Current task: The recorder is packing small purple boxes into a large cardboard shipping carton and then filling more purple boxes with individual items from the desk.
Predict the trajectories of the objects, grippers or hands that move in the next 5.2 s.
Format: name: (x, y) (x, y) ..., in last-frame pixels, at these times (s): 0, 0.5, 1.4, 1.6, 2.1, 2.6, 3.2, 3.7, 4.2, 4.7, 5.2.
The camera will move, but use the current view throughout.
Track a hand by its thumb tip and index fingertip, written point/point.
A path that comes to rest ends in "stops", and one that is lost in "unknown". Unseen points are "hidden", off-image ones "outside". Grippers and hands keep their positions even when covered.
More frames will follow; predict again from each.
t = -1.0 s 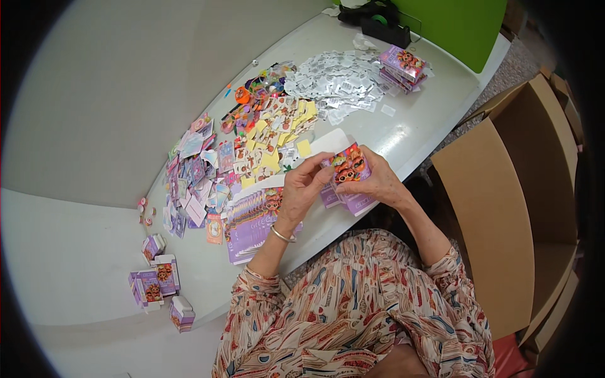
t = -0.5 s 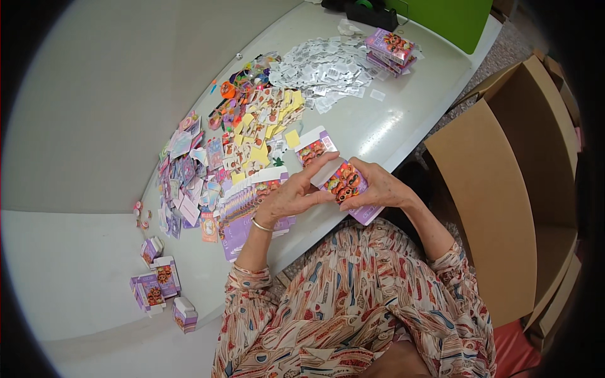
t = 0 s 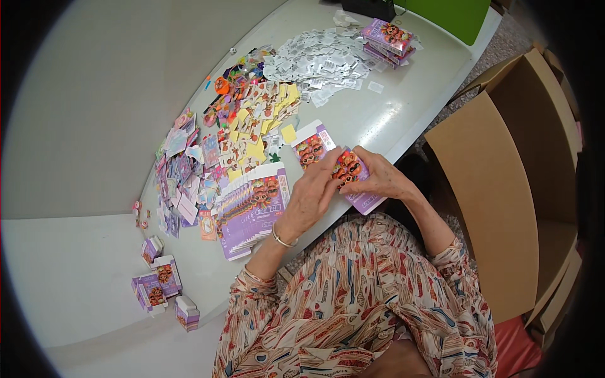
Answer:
purple printed box: (355, 180) (353, 185) (346, 167) (358, 151) (344, 144) (336, 146) (357, 116) stops
purple printed box: (312, 149) (312, 149) (312, 149) (312, 149) (312, 149) (312, 149) (312, 149) (317, 172) (319, 170) (323, 152) (323, 161)
pink and blue card packet: (210, 148) (210, 148) (210, 148) (210, 148) (208, 150) (302, 147) hidden hidden hidden hidden hidden
left hand: (338, 180)/(338, 151) (328, 168)/(329, 158) (315, 161)/(319, 150) (282, 152)/(285, 143) (203, 152)/(195, 153) (282, 141)/(288, 133) (320, 168)/(306, 138) (302, 144)/(300, 136) (314, 174)/(296, 156) (313, 169)/(299, 149) (317, 177)/(289, 149)
right hand: (342, 192)/(350, 164) (344, 200)/(347, 172) (357, 217)/(343, 130) (337, 186)/(344, 132) (343, 166)/(352, 122) (339, 170)/(343, 122) (355, 139)/(374, 99) (321, 181)/(335, 137) (329, 162)/(341, 137) (317, 183)/(341, 139) (324, 188)/(340, 160)

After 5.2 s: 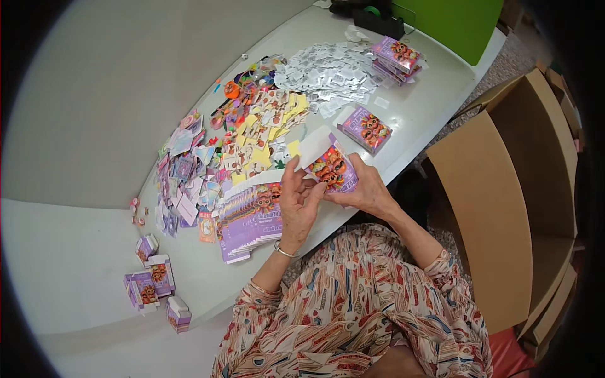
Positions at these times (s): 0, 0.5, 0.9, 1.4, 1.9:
purple printed box: (332, 168) (341, 189) (345, 196) (346, 192) (344, 198)
left hand: (322, 185)/(297, 156) (316, 192)/(316, 169) (331, 206)/(331, 172) (333, 199)/(326, 164) (318, 182)/(324, 174)
right hand: (328, 196)/(344, 170) (337, 202)/(332, 190) (341, 212)/(336, 192) (340, 208)/(336, 188) (339, 214)/(339, 195)

